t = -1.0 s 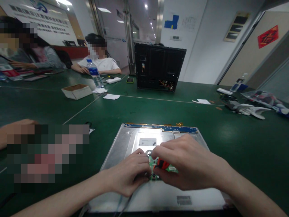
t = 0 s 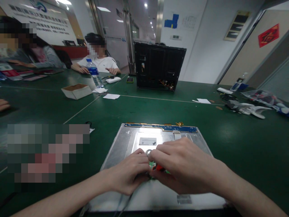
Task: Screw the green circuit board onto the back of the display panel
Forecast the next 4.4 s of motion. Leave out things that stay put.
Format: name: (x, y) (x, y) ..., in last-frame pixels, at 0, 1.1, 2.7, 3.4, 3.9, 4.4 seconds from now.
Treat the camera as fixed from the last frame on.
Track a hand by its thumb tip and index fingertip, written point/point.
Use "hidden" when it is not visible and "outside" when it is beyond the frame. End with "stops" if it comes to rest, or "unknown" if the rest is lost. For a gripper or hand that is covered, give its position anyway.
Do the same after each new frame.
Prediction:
orange and black screwdriver: (159, 168) (163, 162) (193, 133) (197, 133) stops
right hand: (153, 173)/(157, 169) (156, 170)/(161, 163) (192, 133)/(195, 135) (194, 132)/(197, 134) stops

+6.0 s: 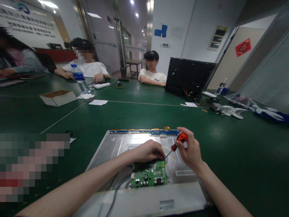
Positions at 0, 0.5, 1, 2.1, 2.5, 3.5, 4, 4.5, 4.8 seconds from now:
orange and black screwdriver: (177, 143) (178, 143) (176, 144) (173, 142) stops
right hand: (177, 140)/(176, 131) (177, 142)/(177, 131) (174, 147)/(176, 131) (171, 145)/(175, 128) (170, 147)/(175, 128) stops

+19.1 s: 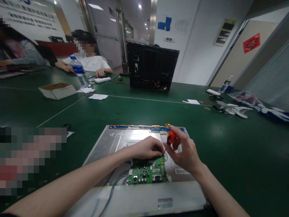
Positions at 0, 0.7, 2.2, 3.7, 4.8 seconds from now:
right hand: (168, 144)/(171, 127) (168, 144)/(172, 129) (169, 144)/(173, 128) (173, 137)/(176, 125) (169, 139)/(171, 143)

